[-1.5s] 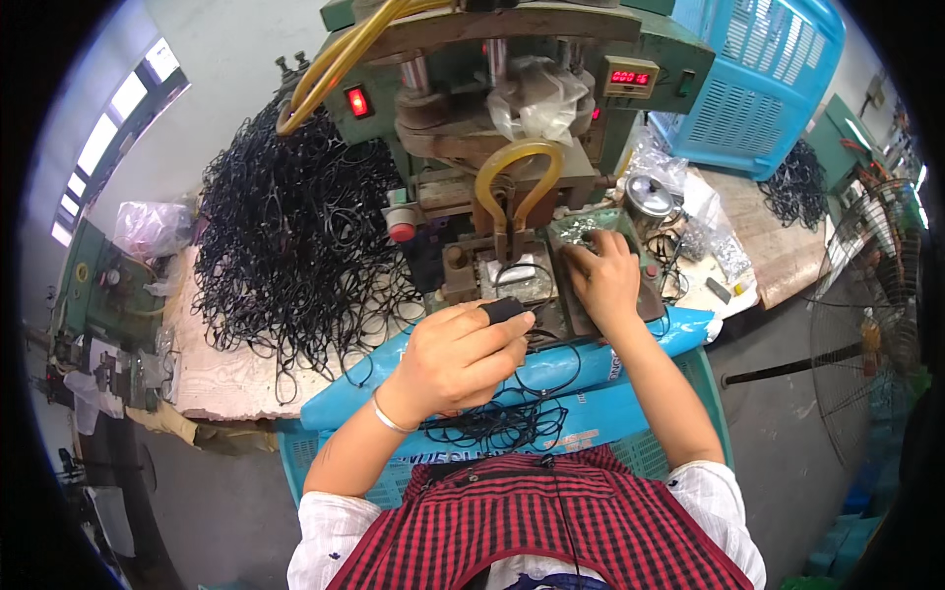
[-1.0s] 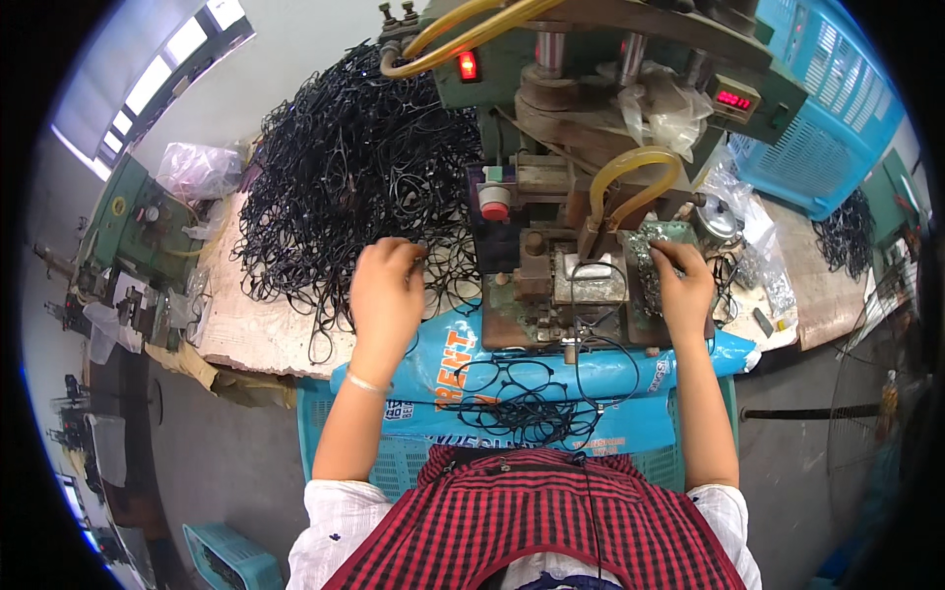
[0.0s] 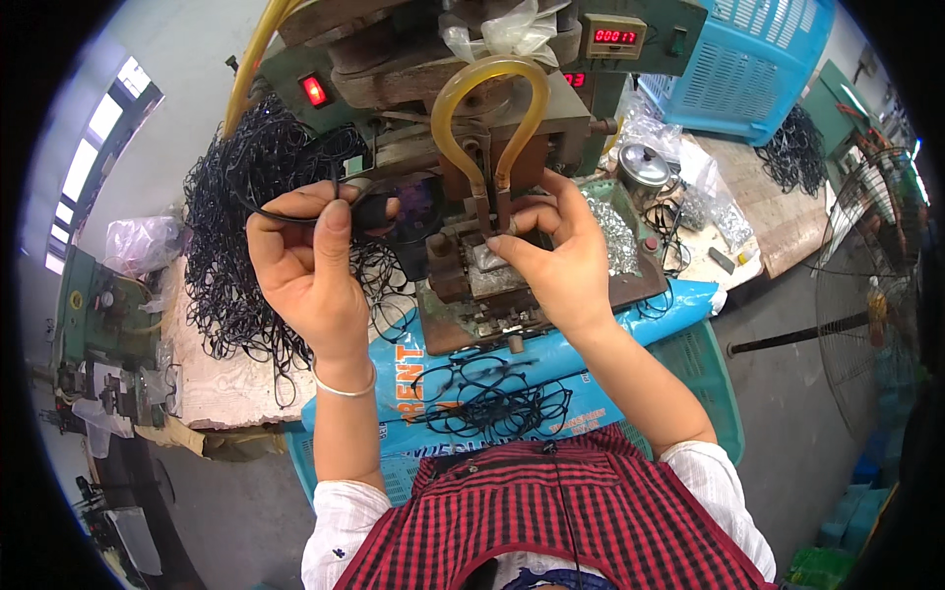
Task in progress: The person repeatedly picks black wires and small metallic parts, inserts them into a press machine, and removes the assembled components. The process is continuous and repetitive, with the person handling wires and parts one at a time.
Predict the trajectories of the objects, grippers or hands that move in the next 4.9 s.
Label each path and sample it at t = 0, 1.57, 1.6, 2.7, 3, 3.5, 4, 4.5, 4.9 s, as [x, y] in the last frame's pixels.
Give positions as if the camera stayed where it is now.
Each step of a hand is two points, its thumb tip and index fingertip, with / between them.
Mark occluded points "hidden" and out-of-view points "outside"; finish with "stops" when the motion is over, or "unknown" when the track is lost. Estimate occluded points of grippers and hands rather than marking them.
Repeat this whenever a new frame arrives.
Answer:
black looped cord: [303, 211] [512, 294] [512, 294] hidden hidden hidden hidden hidden hidden
black looped cord: hidden hidden hidden hidden hidden hidden [333, 274] [329, 206] [507, 308]
left hand: [330, 207]/[319, 202] [369, 306]/[379, 282] [369, 305]/[377, 280] [505, 301]/[543, 310] [505, 299]/[540, 308] [351, 287]/[354, 281] [322, 263]/[322, 259] [351, 217]/[348, 189] [502, 318]/[533, 330]
right hand: [497, 244]/[525, 174] [593, 254]/[590, 243] [582, 253]/[578, 241] [606, 244]/[613, 234] [579, 259]/[576, 242] [600, 232]/[599, 219] [547, 244]/[553, 203] [498, 247]/[526, 190] [604, 253]/[610, 241]

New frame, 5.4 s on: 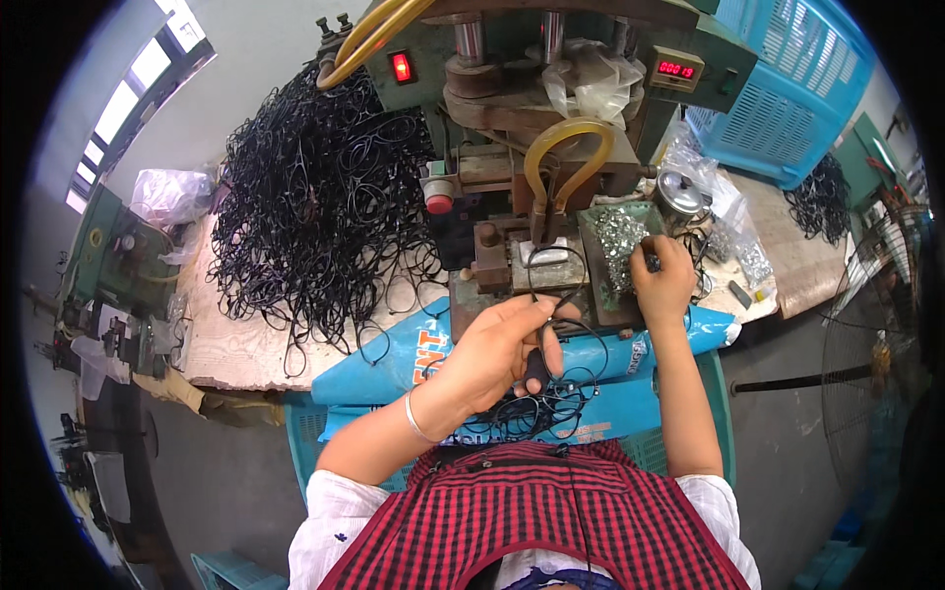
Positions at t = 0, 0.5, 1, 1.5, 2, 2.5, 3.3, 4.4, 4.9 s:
black looped cord: hidden hidden [366, 281] [378, 204] [549, 290] [551, 294] [551, 294] hidden hidden
black looped cord: hidden hidden hidden hidden hidden hidden [350, 250] [567, 292] [561, 291]
left hand: [544, 300]/[574, 319] [404, 305]/[414, 297] [357, 263]/[363, 262] [396, 213]/[377, 205] [537, 331]/[544, 328] [365, 253]/[367, 245] [344, 245]/[351, 238] [558, 338]/[584, 325] [547, 335]/[580, 322]
right hand: [642, 249]/[648, 250] [629, 250]/[631, 241] [556, 240]/[568, 202] [551, 263]/[566, 205] [642, 253]/[648, 250] [645, 254]/[648, 246] [555, 241]/[568, 201] [643, 241]/[646, 240] [647, 249]/[649, 241]

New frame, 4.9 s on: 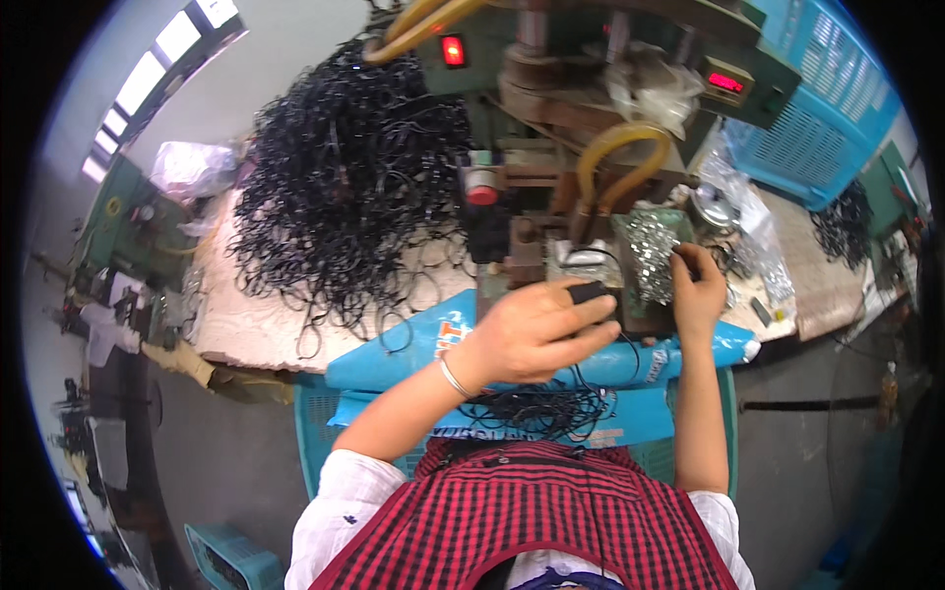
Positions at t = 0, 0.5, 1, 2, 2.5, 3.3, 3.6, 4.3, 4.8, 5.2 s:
black looped cord: hidden hidden [391, 257] [592, 292] [588, 294] [588, 294] hidden hidden hidden hidden
black looped cord: hidden hidden hidden hidden hidden [366, 235] [402, 165] [575, 291] [571, 299] [571, 299]
left hand: [575, 338]/[611, 329] [418, 252]/[415, 258] [391, 244]/[391, 259] [573, 333]/[574, 331] [333, 210]/[333, 200] [367, 229]/[374, 228] [433, 167]/[428, 154] [576, 332]/[582, 327] [398, 205]/[398, 195] [492, 316]/[506, 324]
right hand: [677, 259]/[679, 251] [651, 256]/[653, 249] [589, 239]/[601, 204] [675, 260]/[681, 256] [670, 266]/[673, 257] [596, 244]/[611, 203] [577, 245]/[602, 196] [666, 263]/[672, 257] [660, 250]/[665, 243] [663, 275]/[661, 264]

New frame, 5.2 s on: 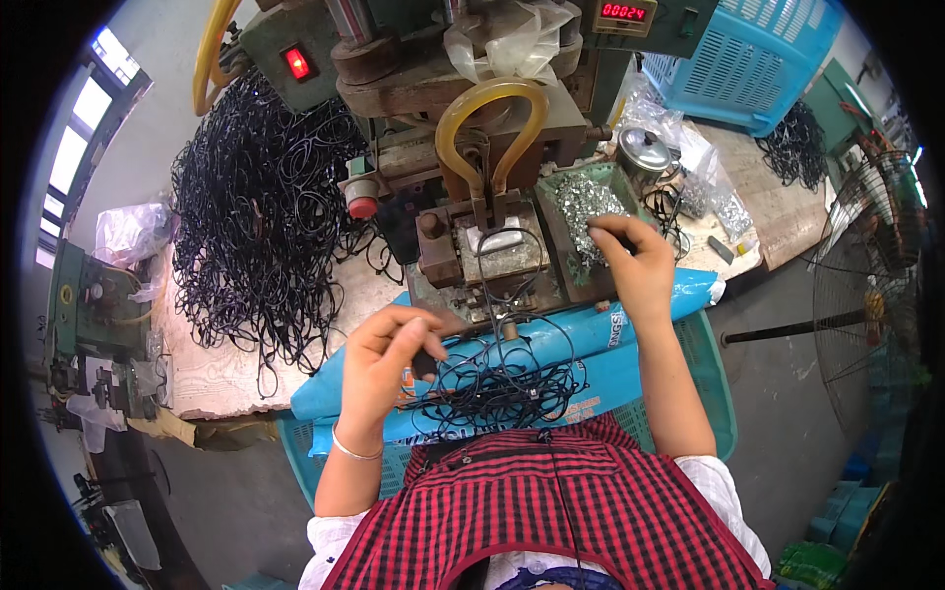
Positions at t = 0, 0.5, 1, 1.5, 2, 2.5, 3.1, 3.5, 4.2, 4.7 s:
black looped cord: [503, 283] [490, 309] [505, 370] [489, 319] [480, 302] hidden hidden hidden hidden hidden
black looped cord: hidden hidden hidden hidden hidden hidden hidden [274, 258] [300, 191] [490, 275]
left hand: [417, 320]/[435, 324] [513, 303]/[531, 314] [533, 387]/[547, 377] [514, 308]/[530, 315] [502, 292]/[519, 303] [267, 193]/[258, 183] [282, 208]/[259, 183] [269, 251]/[268, 244] [338, 230]/[315, 221] [481, 327]/[494, 320]
right hand: [597, 232]/[593, 221] [600, 229]/[601, 220] [598, 234]/[598, 224] [604, 233]/[601, 222] [606, 239]/[604, 227] [585, 241]/[586, 227] [585, 267]/[589, 255] [486, 228]/[506, 170] [486, 247]/[501, 171] [592, 234]/[603, 226]

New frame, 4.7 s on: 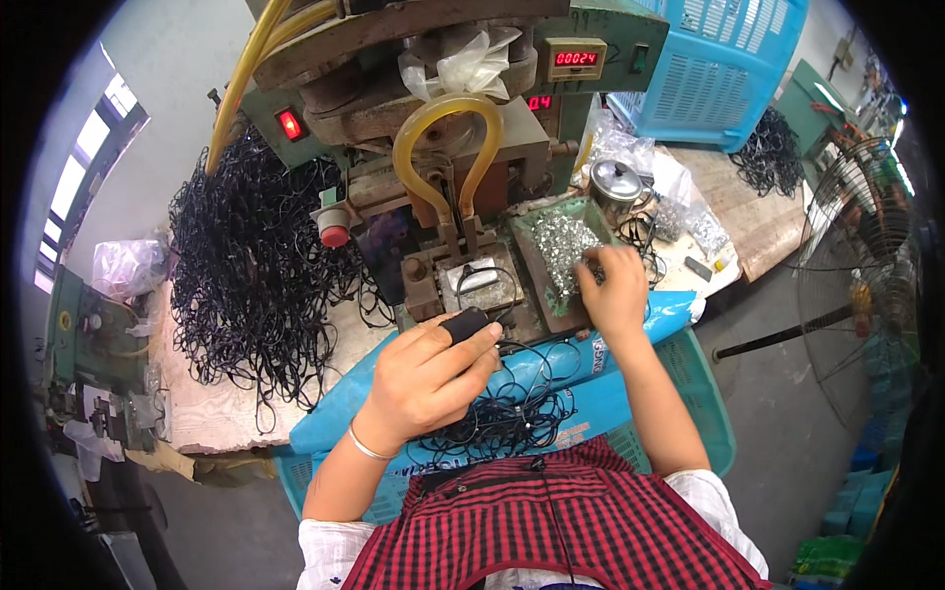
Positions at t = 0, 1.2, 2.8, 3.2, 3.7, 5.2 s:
black looped cord: hidden [296, 287] [501, 312] [485, 315] [485, 315] hidden
black looped cord: hidden hidden hidden hidden [282, 288] [477, 315]
left hand: [482, 361]/[493, 354] [301, 280]/[301, 285] [489, 360]/[495, 349] [301, 275]/[291, 279] [285, 277]/[283, 289] [480, 365]/[487, 359]
right hand: [582, 268]/[592, 259] [574, 276]/[575, 264] [592, 242]/[592, 235] [578, 250]/[577, 240] [551, 279]/[547, 263] [562, 252]/[561, 239]

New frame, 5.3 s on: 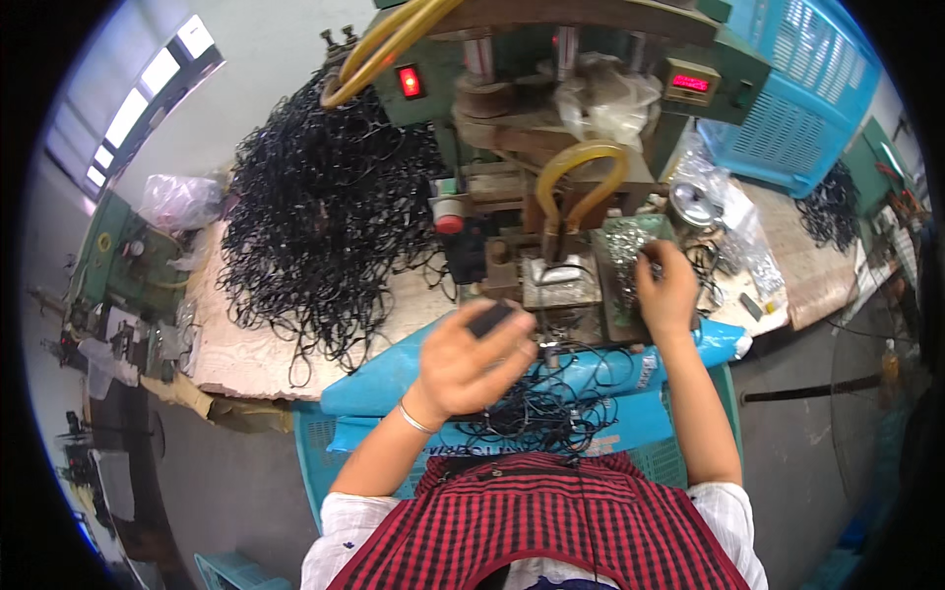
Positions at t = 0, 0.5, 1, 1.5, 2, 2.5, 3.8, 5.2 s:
black looped cord: hidden hidden [323, 248] [385, 270] [560, 308] [574, 308] hidden hidden
black looped cord: hidden hidden hidden hidden hidden hidden [366, 236] [552, 307]
left hand: [502, 334]/[509, 327] [411, 199]/[411, 190] [344, 255]/[340, 243] [462, 284]/[443, 271] [552, 350]/[555, 347] [310, 280]/[308, 273] [437, 258]/[409, 267] [361, 246]/[360, 239]
right hand: [642, 259]/[646, 251] [643, 275]/[645, 266] [566, 261]/[578, 218] [595, 285]/[600, 237] [652, 265]/[653, 260] [649, 263]/[652, 254] [567, 283]/[577, 224] [653, 274]/[656, 265]

